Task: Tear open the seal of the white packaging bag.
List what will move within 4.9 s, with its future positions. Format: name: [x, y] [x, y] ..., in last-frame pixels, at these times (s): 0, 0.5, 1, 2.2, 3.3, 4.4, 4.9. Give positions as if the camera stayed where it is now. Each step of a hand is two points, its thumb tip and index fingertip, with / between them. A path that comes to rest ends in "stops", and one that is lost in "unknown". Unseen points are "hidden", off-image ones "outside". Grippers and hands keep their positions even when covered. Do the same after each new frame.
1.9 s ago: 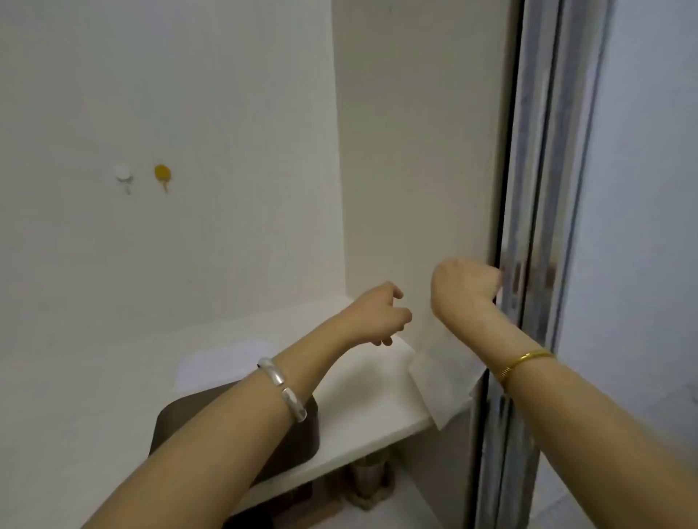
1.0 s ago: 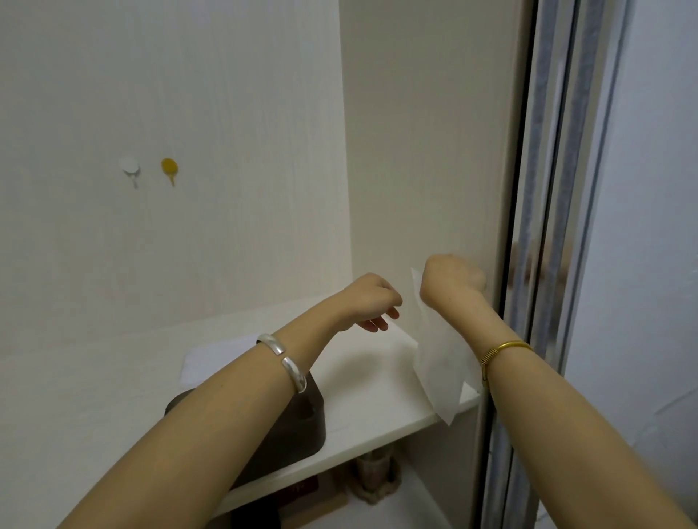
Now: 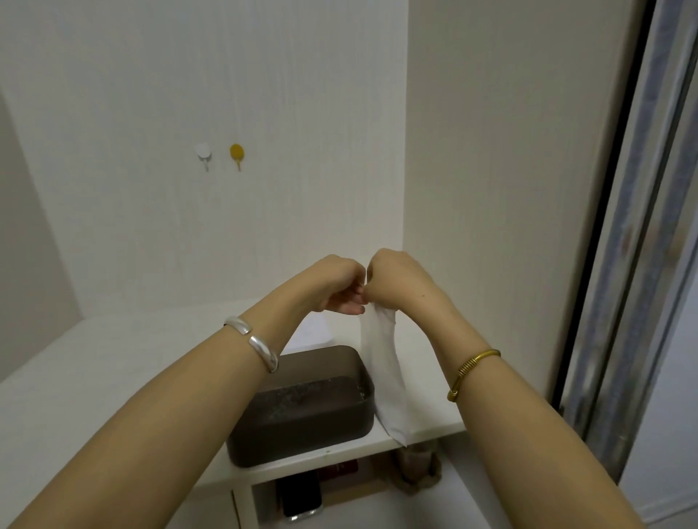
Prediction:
translucent white plastic bag with red label: [383, 358] [383, 362] [382, 365] [376, 367] [390, 347] [389, 353] [394, 314]
left hand: [357, 284]/[364, 291] [364, 283]/[367, 289] [368, 291]/[367, 296] [352, 297]/[363, 296] [343, 293]/[344, 296] [413, 277]/[400, 279] [395, 241]/[396, 246]
right hand: [373, 289]/[381, 287] [370, 291]/[380, 296] [366, 289]/[377, 302] [373, 294]/[370, 296] [434, 284]/[425, 290] [424, 267]/[410, 291] [399, 336]/[393, 365]

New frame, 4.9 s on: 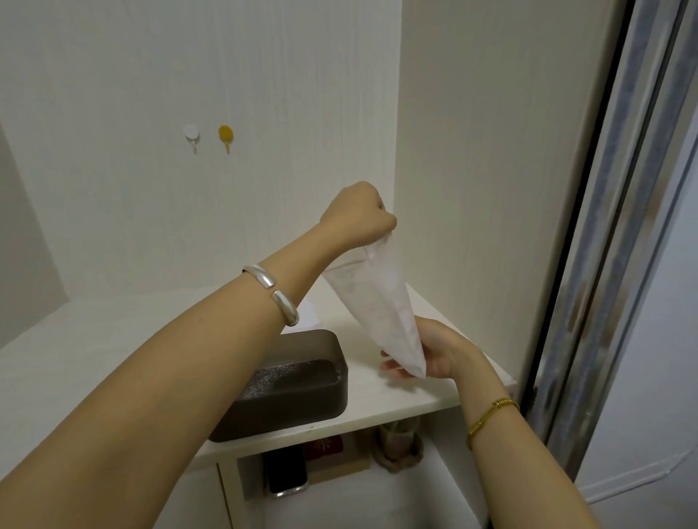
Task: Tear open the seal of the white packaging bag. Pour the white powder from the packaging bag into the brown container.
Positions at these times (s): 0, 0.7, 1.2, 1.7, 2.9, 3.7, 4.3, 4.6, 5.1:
translucent white plastic bag with red label: [380, 297] [349, 285] [345, 280] [357, 303] [367, 315] [356, 314] [355, 314] stops
left hand: [381, 225]/[382, 229] [346, 207]/[331, 225] [336, 203]/[326, 223] [309, 244]/[304, 262] [302, 285]/[297, 304] [292, 292]/[290, 311] [290, 296]/[288, 313] stops
right hand: [384, 319]/[377, 346] [373, 299]/[354, 328] [374, 291]/[356, 320] [402, 287]/[392, 315] [414, 280]/[414, 293] [404, 273]/[406, 284] [404, 274]/[406, 282] stops

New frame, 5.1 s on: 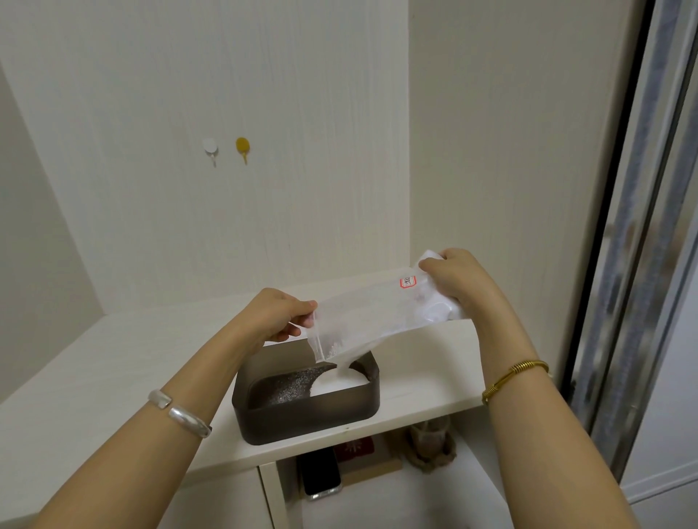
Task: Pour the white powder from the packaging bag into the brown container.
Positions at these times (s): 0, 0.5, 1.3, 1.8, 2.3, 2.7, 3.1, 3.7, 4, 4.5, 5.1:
left hand: [316, 303]/[315, 319] [315, 304]/[314, 321] [318, 308]/[315, 327] [321, 311]/[319, 333] [323, 313]/[320, 334] [325, 313]/[322, 332] [321, 316]/[319, 333] [321, 323]/[318, 339] [321, 324]/[319, 340] [322, 325]/[320, 342] [323, 329]/[323, 346]
right hand: [428, 268]/[430, 275] [429, 268]/[429, 274] [427, 262]/[431, 270] [428, 260]/[430, 268] [431, 257]/[435, 265] [431, 257]/[435, 263] [427, 254]/[428, 262] [419, 256]/[422, 264] [417, 255]/[420, 265] stops

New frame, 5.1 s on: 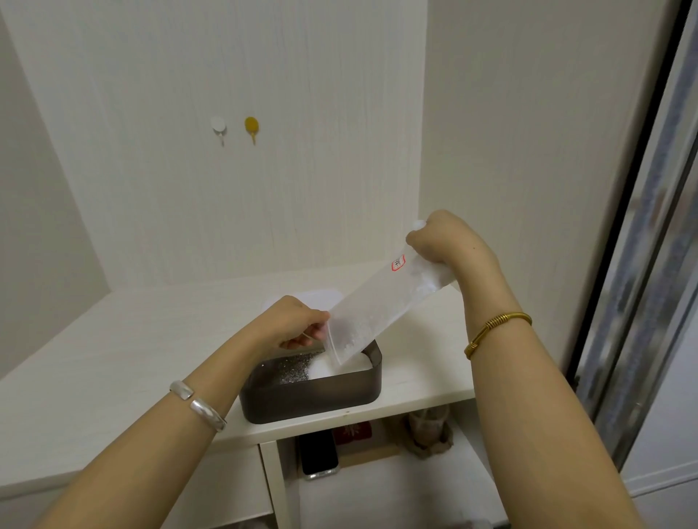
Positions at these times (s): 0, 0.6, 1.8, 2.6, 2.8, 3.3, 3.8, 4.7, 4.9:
translucent white plastic bag with red label: [383, 297] [382, 298] [378, 290] [375, 290] [373, 289] [370, 290] [364, 290] [353, 295] [353, 293]
left hand: [327, 313]/[327, 331] [325, 323]/[326, 339] [322, 330]/[329, 344] [322, 338]/[327, 352] [321, 340]/[327, 355] [306, 341]/[312, 356] [336, 248]/[323, 234] [338, 217]/[349, 219] [334, 217]/[344, 220]
right hand: [422, 240]/[427, 248] [420, 240]/[422, 247] [394, 221]/[392, 219] [378, 218]/[376, 211] [371, 216]/[363, 205] [368, 219]/[355, 202] [358, 220]/[343, 202] [340, 236]/[347, 212] [338, 239]/[344, 216]

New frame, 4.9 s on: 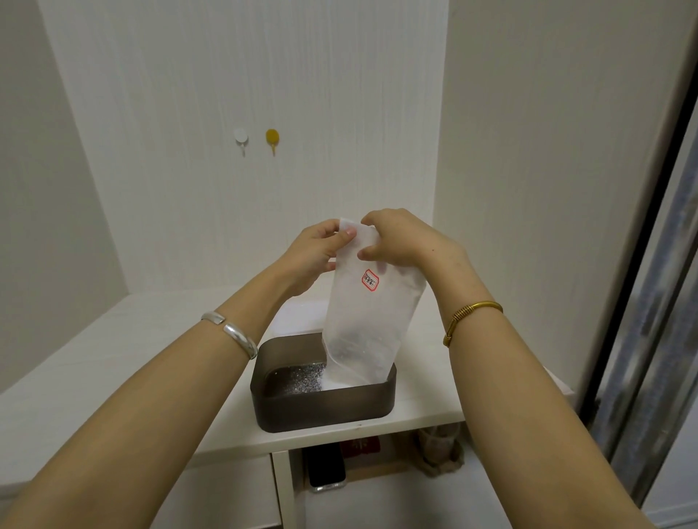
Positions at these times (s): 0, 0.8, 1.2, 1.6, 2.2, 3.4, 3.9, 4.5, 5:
translucent white plastic bag with red label: [370, 305] [360, 295] [352, 292] [351, 295] [345, 290] [342, 301] [340, 306] [338, 310] [343, 301]
left hand: [354, 229]/[363, 233] [335, 221]/[344, 226] [317, 224]/[327, 228] [317, 228]/[321, 228] [323, 248]/[328, 250] [318, 241]/[321, 247] [316, 234]/[322, 235] [324, 236]/[324, 244] [326, 230]/[327, 232]
right hand: [357, 251]/[363, 229] [367, 248]/[377, 225] [387, 245]/[388, 231] [383, 254]/[382, 257] [377, 273]/[372, 264] [370, 239]/[368, 243] [370, 236]/[372, 236] [361, 251]/[377, 262] [373, 239]/[371, 244]

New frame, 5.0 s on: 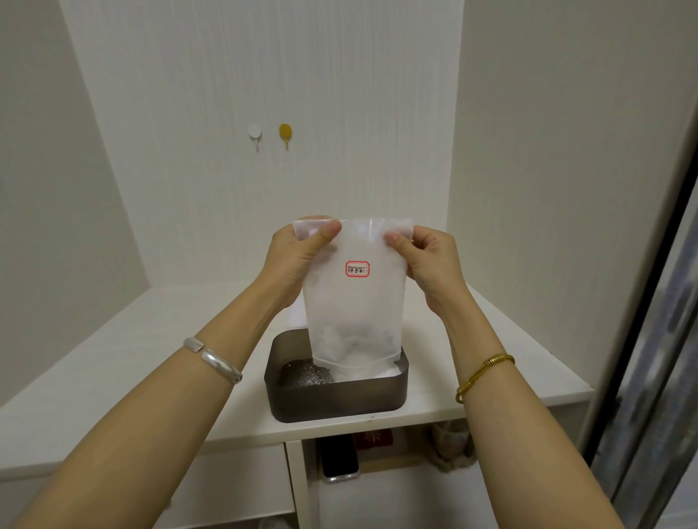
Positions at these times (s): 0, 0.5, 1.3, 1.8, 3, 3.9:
translucent white plastic bag with red label: [354, 294] [347, 288] [351, 279] [350, 278] [361, 270] [353, 276]
left hand: [337, 223]/[339, 225] [324, 255]/[326, 251] [329, 279]/[333, 278] [324, 275]/[330, 274] [329, 305]/[341, 303] [323, 313]/[328, 316]
right hand: [385, 232]/[383, 237] [372, 280]/[374, 287] [384, 272]/[374, 268] [374, 301]/[374, 308] [384, 306]/[382, 320] [386, 305]/[380, 325]

